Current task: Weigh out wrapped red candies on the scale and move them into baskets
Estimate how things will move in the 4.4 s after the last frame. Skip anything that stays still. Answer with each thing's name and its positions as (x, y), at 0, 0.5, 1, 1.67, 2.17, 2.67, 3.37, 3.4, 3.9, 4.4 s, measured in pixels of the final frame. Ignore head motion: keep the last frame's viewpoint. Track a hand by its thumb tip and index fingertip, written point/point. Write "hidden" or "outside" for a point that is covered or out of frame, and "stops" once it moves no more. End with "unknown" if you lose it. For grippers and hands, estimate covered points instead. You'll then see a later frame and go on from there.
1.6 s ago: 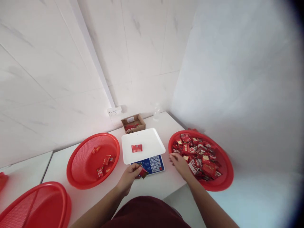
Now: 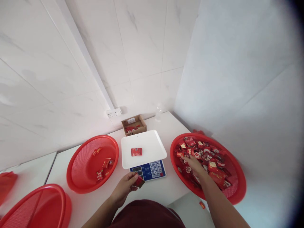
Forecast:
small red candy with gold end: (139, 182) (138, 183) (138, 184) (140, 186) (137, 187) (135, 189) (142, 191) (142, 190) (134, 160) (134, 160)
long red candy packet: hidden hidden hidden hidden (185, 160) (170, 158) (148, 154) stops
left hand: (139, 174)/(141, 177) (139, 174)/(141, 177) (139, 175)/(141, 179) (140, 178)/(141, 182) (137, 179)/(138, 182) (135, 180)/(137, 182) (145, 192)/(141, 185) (145, 190)/(141, 183) (137, 173)/(135, 168) (133, 185)/(134, 183)
right hand: (181, 157)/(180, 156) (191, 153)/(191, 148) (185, 158)/(184, 156) (184, 163)/(181, 157) (183, 159)/(182, 158) unknown

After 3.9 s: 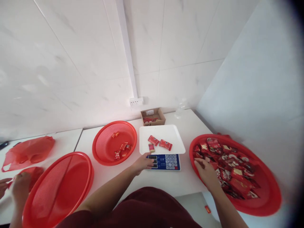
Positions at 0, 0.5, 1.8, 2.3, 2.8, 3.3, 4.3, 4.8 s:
small red candy with white lettering: hidden hidden hidden (152, 174) (145, 147) stops
dark red candy with white logo: hidden hidden hidden hidden hidden (153, 177) (159, 147) (159, 147)
dark red candy with white logo: hidden hidden hidden hidden hidden (164, 192) (152, 177) (144, 176)
left hand: (156, 159)/(152, 154) (153, 168)/(151, 167) (159, 168)/(157, 168) (157, 175)/(157, 178) (149, 151)/(147, 150) (156, 174)/(152, 175) (155, 176)/(154, 175) (146, 176)/(145, 174)

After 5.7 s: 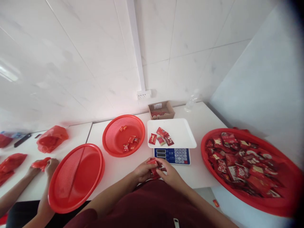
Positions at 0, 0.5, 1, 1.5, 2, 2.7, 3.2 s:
long red candy packet: (153, 165) (155, 170) (153, 170) (157, 171) (158, 170) (163, 177) (163, 176)
dark red candy with white logo: (155, 172) (161, 171) (178, 135) stops
left hand: (158, 165)/(158, 160) (160, 174)/(161, 163) (157, 167)/(155, 162) (163, 183)/(168, 174) (166, 182)/(168, 171) (164, 174)/(164, 181) (165, 175)/(158, 177)
right hand: (158, 169)/(155, 159) (162, 166)/(164, 170) (177, 147)/(176, 146) (157, 170)/(156, 174) (158, 170)/(163, 175) (160, 168)/(164, 179) (161, 168)/(164, 179)

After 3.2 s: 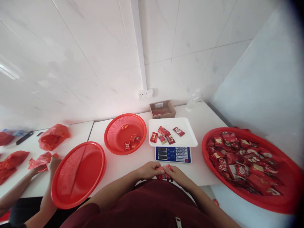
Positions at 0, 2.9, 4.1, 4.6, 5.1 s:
red rectangular candy packet: (163, 130) (163, 130) (163, 130) (160, 130) (177, 123)
long red candy packet: (164, 173) hidden hidden hidden (219, 164)
dark red candy with white logo: (170, 138) (170, 138) (142, 123) (135, 133) (135, 133)
left hand: (166, 172)/(160, 174) (162, 145)/(159, 132) (145, 125)/(143, 120) (163, 137)/(158, 128) (189, 139)/(185, 130)

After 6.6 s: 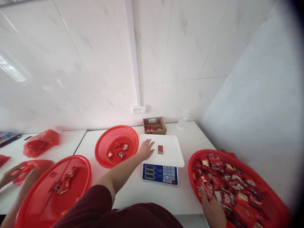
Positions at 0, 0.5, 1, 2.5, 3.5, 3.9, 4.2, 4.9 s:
small red candy with gold end: (161, 149) (145, 142) (122, 154) (112, 157) stops
long red candy packet: (205, 190) (205, 187) (204, 181) hidden hidden hidden hidden hidden
red candy with gold label: hidden hidden hidden hidden (168, 162) (153, 176) (146, 149) (143, 146)
small red wrapped candy: hidden hidden hidden hidden (169, 169) (156, 171) (168, 168) (143, 175)
left hand: (153, 150)/(154, 143) (142, 146)/(148, 144) (123, 155)/(125, 151) (140, 171)/(144, 169) (143, 173)/(144, 169) (154, 170)/(154, 171) (146, 152)/(147, 152) (146, 169)/(146, 168)
right hand: (202, 187)/(199, 191) (203, 187)/(201, 192) (204, 183)/(205, 176) (198, 173)/(198, 170) (163, 152)/(163, 154) (155, 162)/(155, 161) (168, 160)/(168, 160) (211, 181)/(223, 178)

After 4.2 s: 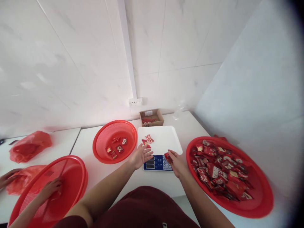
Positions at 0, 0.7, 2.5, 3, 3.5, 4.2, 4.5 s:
small red wrapped candy: (168, 157) (144, 167) (139, 171) (123, 163) (129, 172) (125, 173) (126, 175)
square red packet with gold print: hidden hidden (163, 141) (154, 141) stops
bunch of red candy packets: hidden (219, 169) (178, 142) hidden hidden hidden hidden
long red packet with gold print: hidden hidden hidden hidden (184, 157) (163, 144) (161, 144)
left hand: (146, 144)/(147, 145) (147, 160)/(147, 160) (143, 164)/(144, 164) (122, 157)/(124, 157) (131, 172)/(132, 164) (127, 169)/(127, 165) (127, 171)/(127, 167)
right hand: (168, 150)/(167, 150) (207, 164)/(217, 160) (177, 140)/(178, 139) unknown

